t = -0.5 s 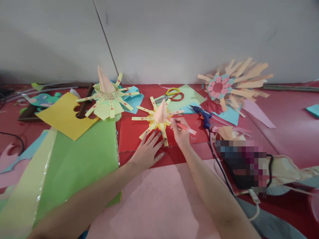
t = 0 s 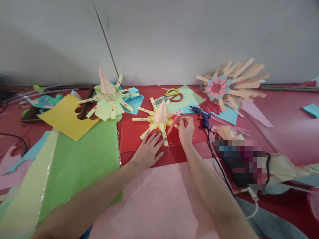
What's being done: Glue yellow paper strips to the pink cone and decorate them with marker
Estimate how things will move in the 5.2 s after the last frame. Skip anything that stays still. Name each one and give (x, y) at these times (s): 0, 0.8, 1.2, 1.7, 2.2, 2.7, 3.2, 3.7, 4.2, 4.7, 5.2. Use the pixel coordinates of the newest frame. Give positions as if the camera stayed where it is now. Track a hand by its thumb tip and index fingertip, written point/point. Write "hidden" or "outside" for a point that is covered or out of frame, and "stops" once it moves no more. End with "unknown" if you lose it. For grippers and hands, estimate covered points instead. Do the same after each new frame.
red marker pen: (174, 123) (173, 126) (182, 115) (183, 121) (180, 121) (180, 119) (183, 117) (163, 134) (177, 126) (180, 125) (179, 123)
right hand: (182, 120)/(181, 118) (172, 129)/(173, 131) (181, 116)/(180, 118) (184, 118)/(181, 114) (177, 118)/(176, 118) (177, 120)/(176, 117) (178, 124)/(179, 118) (161, 136)/(157, 133) (172, 122)/(169, 125) (171, 118)/(171, 126) (167, 119)/(172, 126)

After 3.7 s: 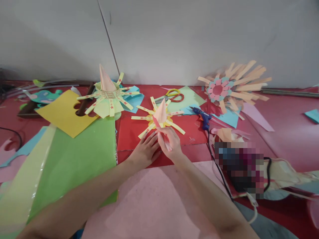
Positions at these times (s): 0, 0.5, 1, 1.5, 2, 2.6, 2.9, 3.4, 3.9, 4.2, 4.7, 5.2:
red marker pen: (162, 133) (177, 126) (180, 125) (179, 124) (178, 124) (180, 126) (180, 127) (179, 127) (179, 127) (182, 126) (185, 131) (181, 133)
right hand: (160, 135)/(157, 133) (172, 122)/(169, 125) (172, 118)/(171, 126) (167, 120)/(172, 126) (167, 121)/(172, 127) (168, 121)/(174, 129) (168, 123)/(173, 130) (168, 123)/(173, 131) (167, 125)/(173, 131) (170, 122)/(176, 129) (171, 124)/(175, 134) (168, 128)/(174, 136)

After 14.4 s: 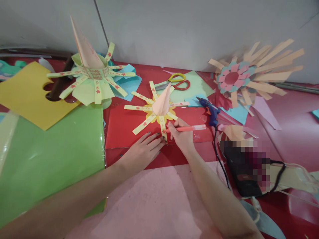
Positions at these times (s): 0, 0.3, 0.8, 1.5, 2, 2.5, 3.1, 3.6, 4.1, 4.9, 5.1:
red marker pen: (186, 129) (188, 128) (186, 129) (187, 128) (196, 127) (210, 126) (217, 126) (217, 126) (215, 124) (189, 126) (183, 128)
small pink cone with yellow strips: (161, 106) (161, 106) (161, 106) (161, 106) (161, 106) (161, 106) (161, 106) (177, 80) (158, 106) stops
left hand: (158, 150)/(164, 143) (158, 150)/(165, 143) (158, 150)/(164, 143) (158, 150)/(164, 143) (159, 149)/(164, 142) (167, 138)/(164, 137) (169, 84)/(164, 87) (219, 28)/(199, 42) (166, 84)/(163, 87) (163, 139)/(159, 123) (159, 139)/(158, 124)
right hand: (169, 123)/(176, 132) (171, 122)/(178, 131) (170, 123)/(177, 133) (172, 123)/(179, 132) (180, 117)/(184, 128) (199, 111)/(196, 118) (211, 110)/(205, 114) (223, 114)/(218, 110) (219, 112)/(214, 109) (188, 114)/(182, 111) (172, 120)/(171, 115)

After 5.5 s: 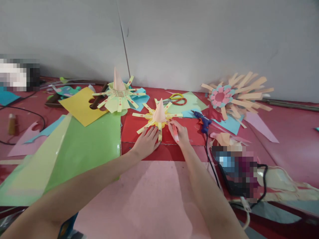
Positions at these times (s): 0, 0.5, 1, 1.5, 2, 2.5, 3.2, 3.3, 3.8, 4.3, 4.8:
red marker pen: (174, 131) (175, 133) (179, 118) (177, 123) (179, 121) (176, 120) (175, 121) (175, 120) (183, 124) (177, 132) (166, 132)
left hand: (159, 140)/(160, 131) (160, 140)/(161, 130) (161, 141)/(161, 131) (159, 140)/(161, 134) (159, 140)/(160, 131) (158, 140)/(160, 132) (156, 135)/(158, 129) (155, 134)/(157, 128) (161, 140)/(161, 132) (160, 141)/(162, 133) (158, 140)/(160, 134)
right hand: (169, 125)/(168, 125) (171, 123)/(168, 121) (170, 113)/(166, 123) (166, 116)/(167, 122) (168, 118)/(170, 125) (166, 117)/(167, 124) (166, 116)/(166, 125) (166, 116)/(166, 125) (176, 114)/(174, 118) (167, 120)/(163, 121) (156, 124)/(152, 125)

